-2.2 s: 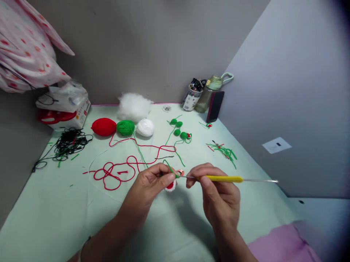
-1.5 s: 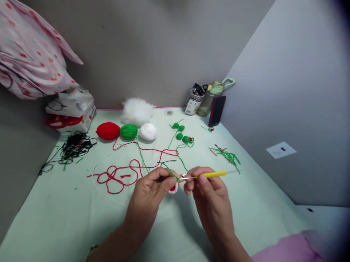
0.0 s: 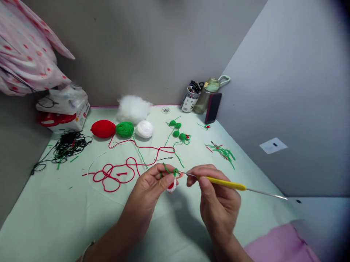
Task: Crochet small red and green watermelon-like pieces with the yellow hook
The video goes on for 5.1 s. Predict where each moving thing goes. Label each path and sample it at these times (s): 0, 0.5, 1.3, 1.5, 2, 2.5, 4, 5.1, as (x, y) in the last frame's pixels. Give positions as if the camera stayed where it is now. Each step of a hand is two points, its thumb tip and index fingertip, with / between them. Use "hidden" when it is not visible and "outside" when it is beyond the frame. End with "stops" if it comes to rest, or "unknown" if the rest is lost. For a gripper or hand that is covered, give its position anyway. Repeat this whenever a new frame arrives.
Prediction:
yellow crochet hook: (227, 184) (215, 194) (217, 173) (226, 183) (208, 230) (224, 182) (221, 173) (235, 211)
red, white and green crochet piece: (173, 181) (177, 190) (176, 184) (176, 182) (176, 182) (176, 184) (178, 186) (179, 182)
left hand: (178, 171)/(174, 173) (186, 183)/(170, 152) (175, 174)/(169, 151) (176, 176)/(168, 152) (177, 179)/(165, 154) (177, 175)/(169, 155) (180, 177)/(166, 149) (180, 179)/(169, 157)
right hand: (201, 177)/(196, 174) (185, 185)/(179, 183) (204, 173)/(196, 178) (205, 178)/(196, 179) (186, 191)/(174, 187) (206, 178)/(199, 178) (207, 174)/(197, 177) (200, 192)/(189, 191)

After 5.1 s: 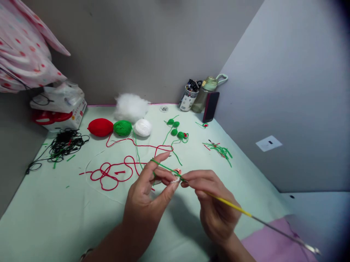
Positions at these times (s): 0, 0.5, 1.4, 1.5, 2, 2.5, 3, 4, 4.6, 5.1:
yellow crochet hook: (231, 205) (217, 169) (222, 190) (221, 185) (215, 180) (222, 193) (227, 200) (230, 193) (214, 179) (204, 174)
red, white and green crochet piece: (177, 178) (187, 189) (175, 173) (174, 174) (171, 176) (169, 180) (172, 178) (174, 186) (177, 187) (175, 183)
left hand: (178, 176)/(167, 155) (181, 184)/(177, 157) (161, 163)/(163, 157) (157, 159)/(162, 157) (170, 177)/(178, 156) (173, 183)/(176, 160) (166, 174)/(174, 163) (177, 178)/(172, 155) (181, 179)/(170, 151) (180, 178)/(169, 152)
right hand: (197, 188)/(187, 187) (207, 172)/(201, 177) (191, 181)/(183, 183) (192, 178)/(183, 182) (191, 173)/(183, 175) (191, 183)/(181, 184) (192, 189)/(181, 193) (202, 186)/(193, 183) (192, 176)/(186, 177) (180, 176)/(181, 175)

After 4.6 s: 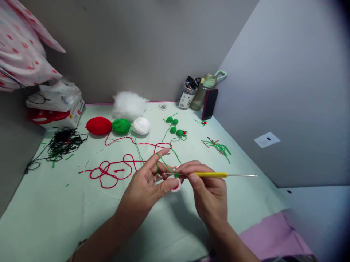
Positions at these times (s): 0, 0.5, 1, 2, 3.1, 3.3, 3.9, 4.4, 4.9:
yellow crochet hook: (211, 175) (201, 170) (202, 168) (208, 171) (221, 178) (222, 206) (210, 166) (216, 210) (214, 215)
red, white and green crochet piece: (176, 183) (173, 180) (172, 177) (173, 179) (172, 177) (173, 176) (184, 179) (174, 179) (172, 180)
left hand: (179, 176)/(168, 149) (178, 175)/(167, 149) (173, 172)/(165, 148) (178, 176)/(170, 151) (173, 170)/(167, 153) (173, 170)/(167, 155) (179, 182)/(174, 156) (170, 171)/(170, 157) (165, 164)/(163, 152)
right hand: (190, 173)/(184, 173) (178, 173)/(179, 171) (187, 168)/(182, 166) (189, 170)/(183, 169) (194, 176)/(186, 177) (188, 186)/(176, 183) (197, 169)/(190, 172) (189, 182)/(175, 183) (186, 186)/(174, 184)

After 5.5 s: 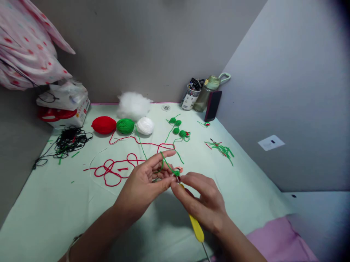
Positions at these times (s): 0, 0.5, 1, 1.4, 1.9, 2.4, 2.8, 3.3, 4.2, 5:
yellow crochet hook: (196, 226) (192, 221) (197, 216) (201, 216) (224, 170) (197, 212) (209, 175) (212, 163) (212, 163) (221, 183)
red, white and green crochet piece: (176, 175) (178, 175) (178, 174) (178, 174) (176, 179) (178, 174) (178, 179) (177, 178) (187, 186) (175, 180)
left hand: (179, 178)/(175, 152) (182, 181)/(177, 153) (183, 176)/(169, 148) (182, 176)/(169, 149) (179, 175)/(176, 154) (182, 173)/(176, 154) (182, 175)/(179, 158) (178, 171)/(177, 160) (186, 182)/(186, 160) (173, 171)/(177, 155)
right hand: (179, 188)/(169, 191) (178, 186)/(169, 189) (182, 183)/(170, 182) (184, 182)/(172, 182) (206, 171)/(198, 172) (180, 181)/(171, 177) (190, 171)/(185, 170) (201, 165)/(193, 169) (203, 166)/(196, 172) (194, 180)/(183, 185)

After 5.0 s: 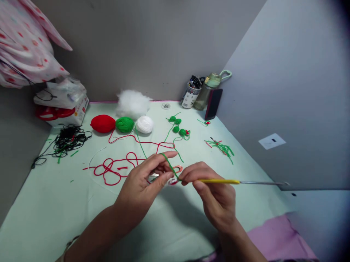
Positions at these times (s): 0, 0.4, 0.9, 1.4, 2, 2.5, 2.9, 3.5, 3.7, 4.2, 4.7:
yellow crochet hook: (221, 182) (220, 182) (223, 185) (224, 206) (220, 176) (228, 175) (206, 163) (207, 164) (207, 165) (207, 164) (210, 159)
red, white and green crochet piece: (174, 179) (174, 186) (176, 178) (177, 174) (180, 183) (172, 174) (176, 176) stops
left hand: (173, 170)/(176, 154) (179, 177)/(181, 159) (175, 172)/(175, 157) (177, 173)/(176, 159) (181, 174)/(179, 158) (179, 169)/(179, 158) (181, 172)/(176, 155) (178, 169)/(172, 155) (179, 168)/(170, 152) (183, 170)/(175, 157) (176, 167)/(174, 158)
right hand: (194, 180)/(182, 184) (194, 183)/(183, 187) (193, 180)/(183, 181) (191, 183)/(179, 180) (200, 173)/(192, 174) (199, 170)/(194, 169) (191, 162)/(185, 163) (192, 163)/(186, 164) (191, 164)/(184, 165) (192, 162)/(187, 164) (198, 160)/(191, 166)

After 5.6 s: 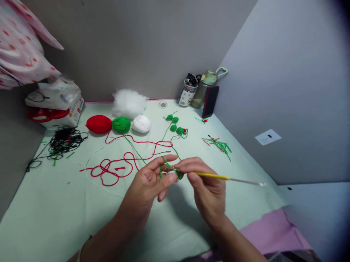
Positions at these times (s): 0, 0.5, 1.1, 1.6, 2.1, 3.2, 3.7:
yellow crochet hook: (214, 176) (213, 166) (206, 169) (201, 166) (194, 178) (179, 184) (185, 176)
red, white and green crochet piece: (175, 175) (171, 173) (172, 172) (175, 177) (168, 179) (158, 176) (158, 178)
left hand: (179, 171)/(176, 157) (174, 167)/(174, 156) (177, 170)/(173, 154) (180, 176)/(175, 159) (164, 162)/(171, 154) (159, 156)/(164, 153) (159, 163)/(168, 159)
right hand: (190, 171)/(182, 172) (195, 166)/(188, 167) (188, 168)/(182, 168) (188, 164)/(182, 167) (179, 169)/(174, 162) (162, 169)/(165, 169) (158, 175)/(162, 174)

